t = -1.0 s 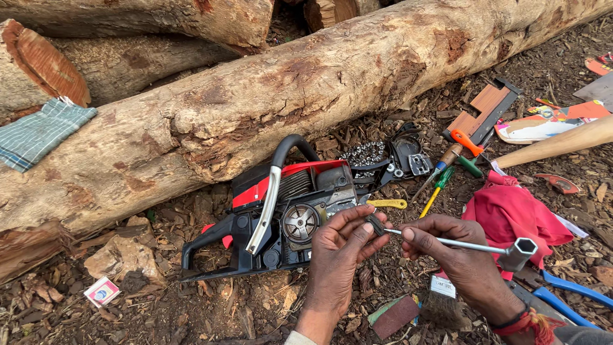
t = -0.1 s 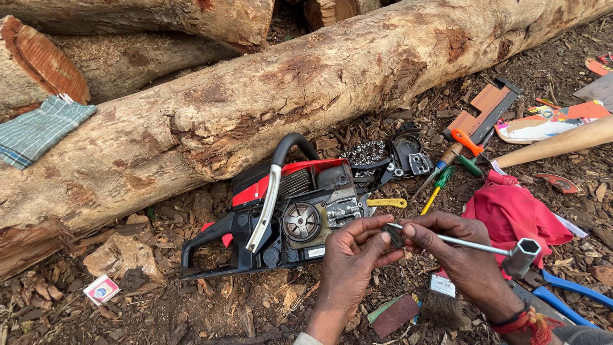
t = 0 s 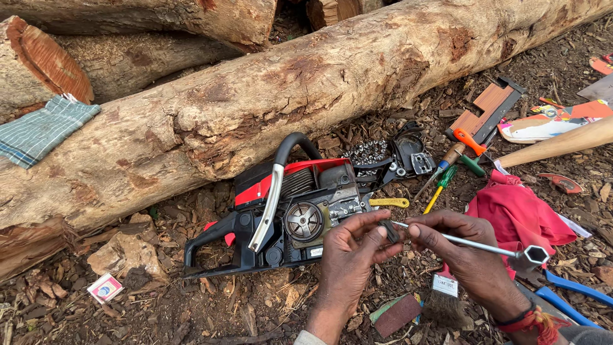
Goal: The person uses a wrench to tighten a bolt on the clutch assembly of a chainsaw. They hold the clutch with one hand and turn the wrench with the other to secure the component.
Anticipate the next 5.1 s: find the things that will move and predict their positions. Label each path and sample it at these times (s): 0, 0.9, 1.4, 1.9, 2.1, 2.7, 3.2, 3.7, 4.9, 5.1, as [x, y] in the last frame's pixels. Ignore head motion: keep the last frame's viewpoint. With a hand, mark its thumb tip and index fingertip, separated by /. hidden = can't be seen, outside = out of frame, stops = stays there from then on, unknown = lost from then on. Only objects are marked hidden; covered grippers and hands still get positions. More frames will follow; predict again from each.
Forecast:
silver T-shaped socket wrench: [482, 247] [471, 273] [474, 260] [474, 268] [472, 261] [473, 268] [477, 271] [475, 265] [490, 247] [488, 249]
right hand: [417, 232]/[410, 225] [404, 250]/[402, 234] [414, 237]/[411, 226] [413, 245]/[410, 233] [410, 243]/[405, 231] [408, 248]/[406, 233] [409, 249]/[408, 236] [409, 250]/[408, 237] [431, 230]/[424, 228] [427, 235]/[419, 230]

